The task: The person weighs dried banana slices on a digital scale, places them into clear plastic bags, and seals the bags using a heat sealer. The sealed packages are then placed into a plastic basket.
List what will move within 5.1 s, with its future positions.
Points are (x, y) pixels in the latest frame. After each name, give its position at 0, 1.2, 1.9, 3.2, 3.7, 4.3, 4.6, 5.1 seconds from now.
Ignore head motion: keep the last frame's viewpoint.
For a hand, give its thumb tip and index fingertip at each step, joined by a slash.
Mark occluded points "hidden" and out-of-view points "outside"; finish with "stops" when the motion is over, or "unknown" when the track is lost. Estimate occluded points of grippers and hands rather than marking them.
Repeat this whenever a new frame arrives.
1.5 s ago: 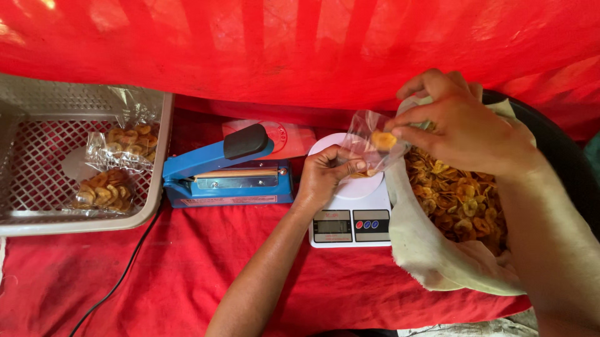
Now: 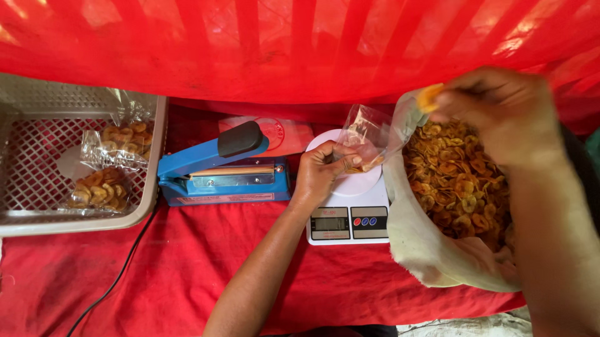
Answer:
clear plastic bag: (367, 139) (373, 142) (377, 151) (359, 137) (361, 137) (366, 140) (353, 138) (354, 135)
dried banana slice: (429, 97) (367, 161) hidden hidden hidden hidden hidden hidden
dried banana slice: hidden (437, 115) (378, 162) hidden hidden hidden hidden hidden
left hand: (355, 159)/(355, 156) (358, 160)/(357, 156) (365, 163)/(367, 148) (368, 171)/(364, 144) (369, 171)/(366, 146) (369, 173)/(368, 148) (370, 170)/(368, 146) (366, 163)/(364, 147)
right hand: (445, 99)/(444, 91) (458, 118)/(450, 110) (398, 143)/(397, 140) (449, 146)/(448, 143) (465, 113)/(465, 106) (397, 108)/(393, 93) (460, 134)/(453, 127) (453, 140)/(455, 137)

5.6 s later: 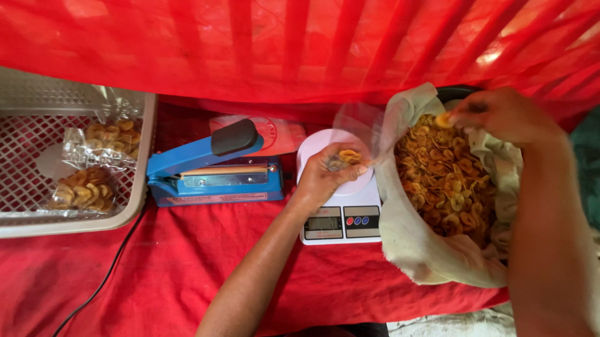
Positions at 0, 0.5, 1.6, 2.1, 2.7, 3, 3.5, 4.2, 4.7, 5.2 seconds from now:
clear plastic bag: (354, 138) (364, 140) (353, 130) (357, 133) (357, 138) (354, 124) (343, 135) (348, 139) stops
dried banana slice: (444, 120) (363, 151) (351, 146) (354, 149) hidden hidden hidden hidden hidden hidden
pinch of dried banana slices: hidden hidden (460, 169) (469, 79) hidden hidden hidden hidden hidden hidden
left hand: (363, 170)/(360, 153) (364, 173)/(359, 151) (359, 166)/(353, 145) (363, 170)/(356, 148) (356, 161)/(354, 139) (313, 136)/(303, 112) (348, 165)/(329, 119) (356, 169)/(334, 121) stops
right hand: (456, 121)/(458, 116) (390, 125)/(386, 113) (454, 162)/(459, 160) (482, 74)/(473, 66) (396, 144)/(381, 126) (373, 124)/(377, 116) (406, 122)/(393, 107) (453, 127)/(458, 134) (382, 120)/(385, 109) (414, 101)/(420, 91)

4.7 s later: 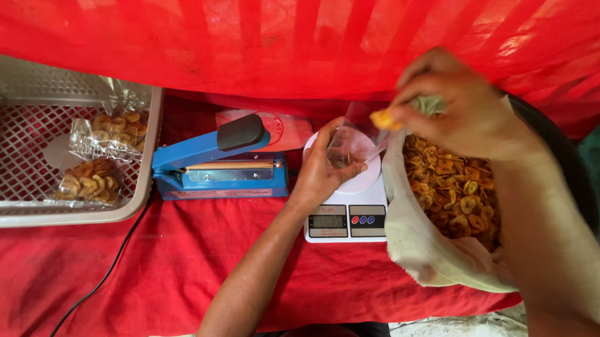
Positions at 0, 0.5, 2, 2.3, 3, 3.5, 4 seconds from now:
dried banana slice: hidden hidden (456, 140) (455, 144) (362, 133) (356, 152) (356, 152)
right hand: (394, 118)/(398, 106) (427, 98)/(434, 89) (459, 132)/(455, 133) (455, 132)/(454, 132) (373, 124)/(367, 117) (446, 166)/(456, 126) (451, 157)/(449, 147)

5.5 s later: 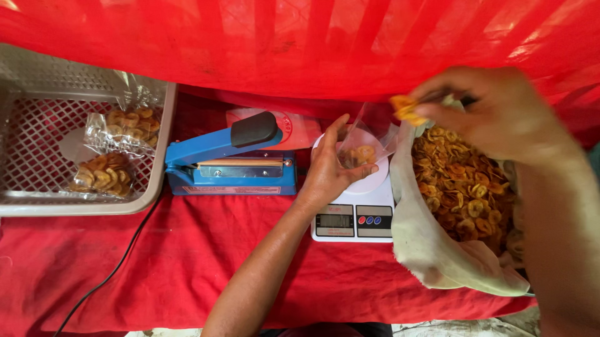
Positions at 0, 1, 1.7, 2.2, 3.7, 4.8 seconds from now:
pinch of dried banana slices: (408, 110) (358, 152) stops
right hand: (424, 114)/(420, 97) (455, 142)/(464, 127) (472, 175)/(473, 174) (481, 163)/(481, 163) (467, 171)/(470, 141) (480, 137)/(481, 128)

